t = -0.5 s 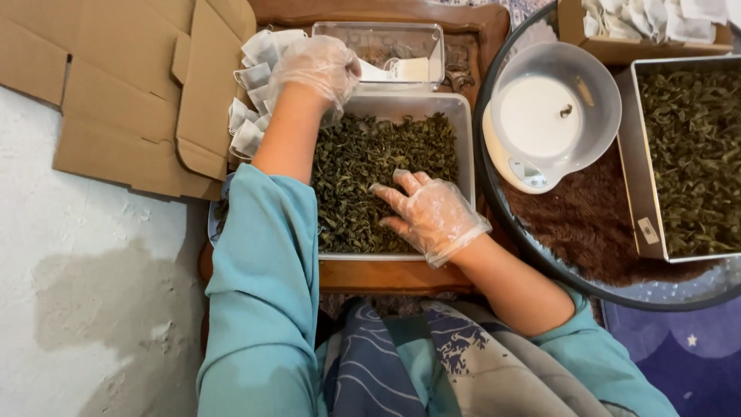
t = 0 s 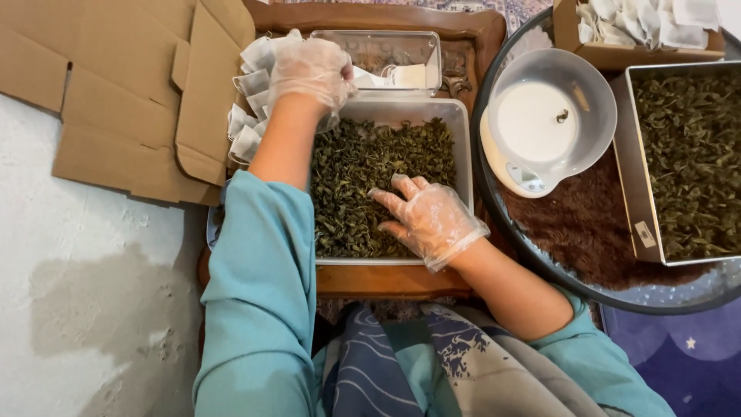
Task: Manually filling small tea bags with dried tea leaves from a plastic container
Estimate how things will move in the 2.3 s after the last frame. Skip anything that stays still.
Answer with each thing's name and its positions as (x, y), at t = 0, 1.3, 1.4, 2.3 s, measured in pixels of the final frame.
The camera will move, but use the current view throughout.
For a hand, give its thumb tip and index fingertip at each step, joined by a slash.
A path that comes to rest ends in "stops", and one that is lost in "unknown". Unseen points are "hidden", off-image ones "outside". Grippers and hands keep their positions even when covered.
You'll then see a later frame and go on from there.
small empty white tea bag: (365, 78) (388, 187) (380, 195) (368, 206)
left hand: (348, 80)/(345, 89) (381, 208)/(368, 181) (380, 207)/(362, 177) (373, 210)/(372, 205)
right hand: (385, 223)/(376, 190) (390, 200)/(385, 192) (392, 208)/(385, 198) (384, 212)/(377, 204)

